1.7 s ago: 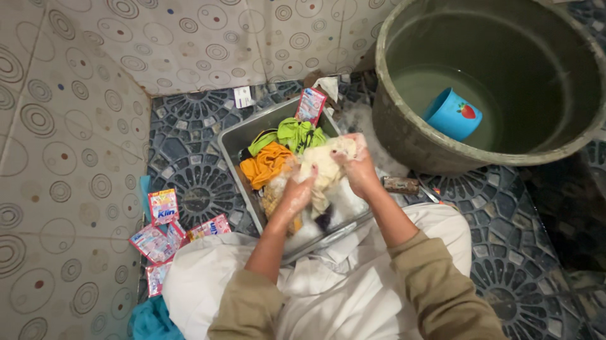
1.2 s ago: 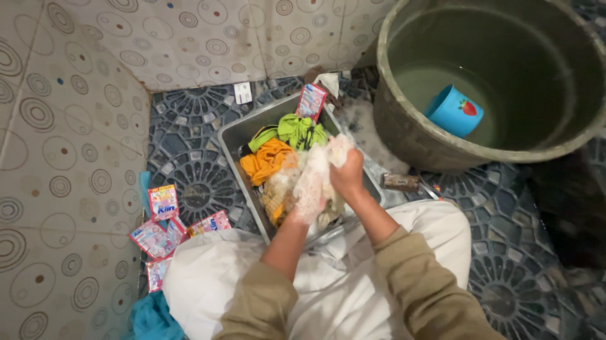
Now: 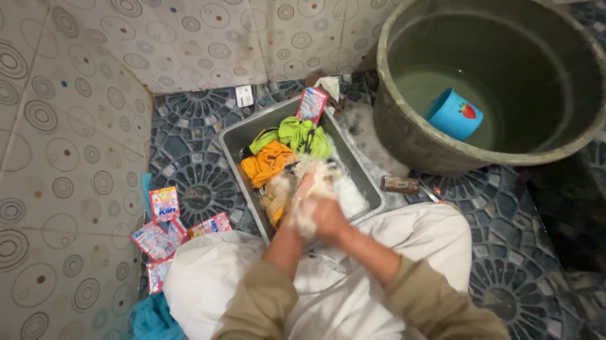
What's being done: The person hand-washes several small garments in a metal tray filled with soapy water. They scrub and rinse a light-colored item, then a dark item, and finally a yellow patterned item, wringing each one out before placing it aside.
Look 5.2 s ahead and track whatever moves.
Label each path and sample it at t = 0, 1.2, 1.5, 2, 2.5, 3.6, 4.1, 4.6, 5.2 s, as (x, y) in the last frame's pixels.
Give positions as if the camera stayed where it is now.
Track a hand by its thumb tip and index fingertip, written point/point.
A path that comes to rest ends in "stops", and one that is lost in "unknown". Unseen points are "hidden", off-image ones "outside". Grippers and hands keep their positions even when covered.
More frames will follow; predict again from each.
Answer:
cream garment with black trim: (312, 189) (306, 183) (327, 177) (325, 203) (322, 207) (313, 181) (317, 200) (311, 198) (304, 194)
wooden scrub brush: (401, 185) (401, 185) (401, 185) (401, 185) (401, 185) (401, 185) (401, 185) (386, 175) (323, 174)
left hand: (307, 169)/(327, 169) (296, 163)/(320, 167) (296, 168)/(312, 173) (330, 210)/(319, 212) (318, 201)/(308, 199) (302, 163)/(318, 165) (300, 182)/(298, 177) (291, 180)/(292, 175) (283, 178)/(291, 171)
right hand: (299, 214)/(306, 206) (301, 196)/(300, 181) (341, 152)/(339, 145) (340, 215)/(340, 214) (341, 217)/(338, 212) (315, 177)/(318, 174) (367, 168)/(371, 168) (385, 183)/(390, 172) (320, 182)/(318, 166)

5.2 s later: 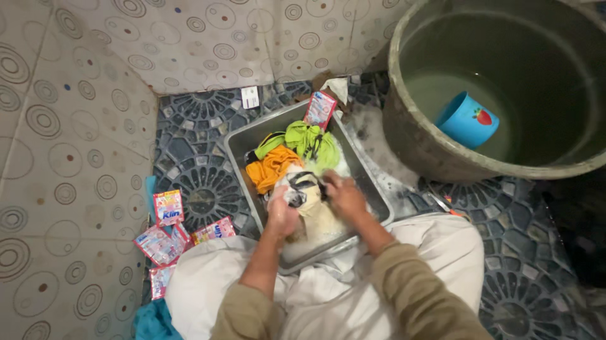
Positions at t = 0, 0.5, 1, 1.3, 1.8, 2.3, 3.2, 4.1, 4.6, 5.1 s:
wooden scrub brush: (328, 187) (318, 179) (326, 178) (348, 176) (334, 187) (327, 185) (334, 178) (342, 180) (335, 191) (334, 202)
left hand: (288, 184)/(296, 176) (294, 180)/(301, 172) (303, 178)/(308, 166) (296, 171)/(304, 161) (299, 178)/(309, 170) (295, 178)/(309, 171) (285, 181)/(299, 170) (317, 197)/(279, 180) (305, 206)/(310, 201) (300, 201)/(313, 195)
right hand: (325, 187)/(324, 171) (319, 190)/(319, 166) (311, 186)/(326, 169) (337, 173)/(346, 168) (327, 185)/(337, 181) (312, 189)/(327, 169) (317, 177)/(325, 169) (348, 165)/(339, 162) (328, 198)/(339, 182) (327, 203)/(337, 186)

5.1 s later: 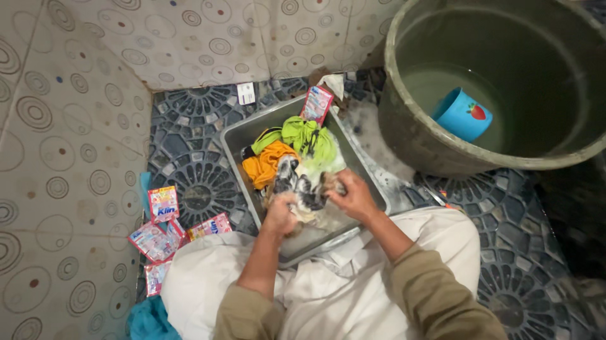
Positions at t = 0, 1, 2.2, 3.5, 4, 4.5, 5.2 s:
cream garment with black trim: (305, 192) (309, 190) (302, 192) (282, 181) (285, 180) (286, 195) (299, 205)
wooden scrub brush: (332, 184) (328, 176) (325, 166) (286, 188) (286, 194) (299, 175) (313, 144)
left hand: (297, 191)/(309, 185) (294, 169)/(308, 166) (281, 173)/(299, 168) (261, 170)/(282, 160) (265, 171)/(290, 165) (264, 170)/(282, 165) (285, 185)/(289, 178)
right hand: (324, 192)/(333, 175) (316, 186)/(328, 172) (316, 175)/(327, 170) (288, 198)/(300, 182) (287, 209)/(298, 188) (302, 181)/(310, 170) (318, 165)/(326, 138)

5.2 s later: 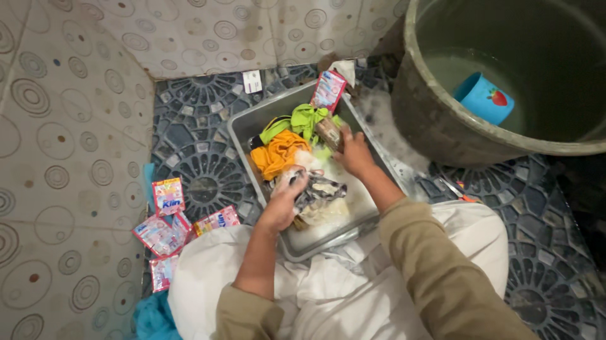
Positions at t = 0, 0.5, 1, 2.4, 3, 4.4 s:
cream garment with black trim: (317, 196) (336, 191) (341, 200) (312, 194) (321, 190) (325, 200)
left hand: (302, 176)/(306, 168) (324, 173)/(318, 160) (338, 194)/(342, 180) (311, 160)/(327, 165) (318, 172)/(320, 162) (315, 171)/(331, 169)
right hand: (334, 155)/(342, 128) (356, 180)/(360, 171) (351, 193)/(351, 188) (308, 228)/(315, 211) (314, 196)/(321, 190) (308, 231)/(314, 214)

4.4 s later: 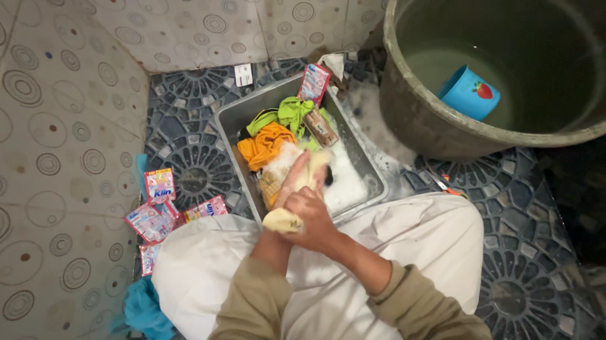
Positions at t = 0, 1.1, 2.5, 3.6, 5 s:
cream garment with black trim: (305, 189) (312, 167) (315, 183) (319, 183) (318, 176)
left hand: (296, 161)/(313, 160) (297, 149)/(306, 134) (303, 189)/(305, 170) (301, 182)/(293, 159) (288, 156)/(297, 155)
right hand: (287, 218)/(292, 201) (319, 180)/(320, 141) (324, 187)/(322, 179) (337, 177)/(346, 158) (317, 159)/(317, 145)

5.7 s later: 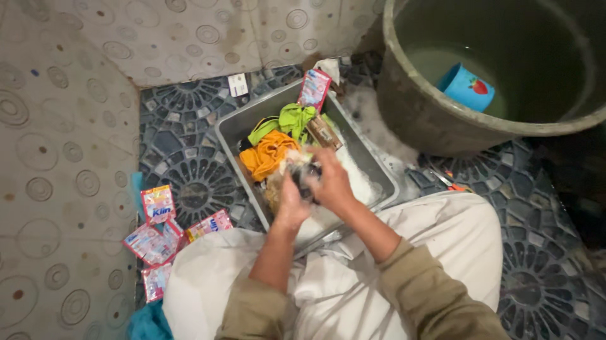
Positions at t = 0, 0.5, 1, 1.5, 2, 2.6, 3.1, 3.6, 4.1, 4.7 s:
cream garment with black trim: (305, 178) (309, 179) (316, 188) (322, 163) (316, 174) (320, 178) (317, 171) (318, 183) (312, 174) (319, 172)
left hand: (295, 164)/(308, 163) (295, 164)/(305, 161) (307, 170)/(314, 167) (302, 166)/(322, 169) (306, 163)/(312, 160) (307, 171)/(315, 168) (300, 157)/(299, 155) (293, 150)/(300, 158) (294, 154)/(313, 153) (318, 162)/(314, 149)
right hand: (306, 181)/(306, 162) (306, 189)/(315, 165) (320, 163)/(320, 156) (325, 170)/(329, 141) (322, 177)/(323, 158) (329, 163)/(329, 165) (325, 169)/(322, 161) (328, 189)/(334, 175) (306, 209)/(312, 198) (313, 195)/(313, 186)

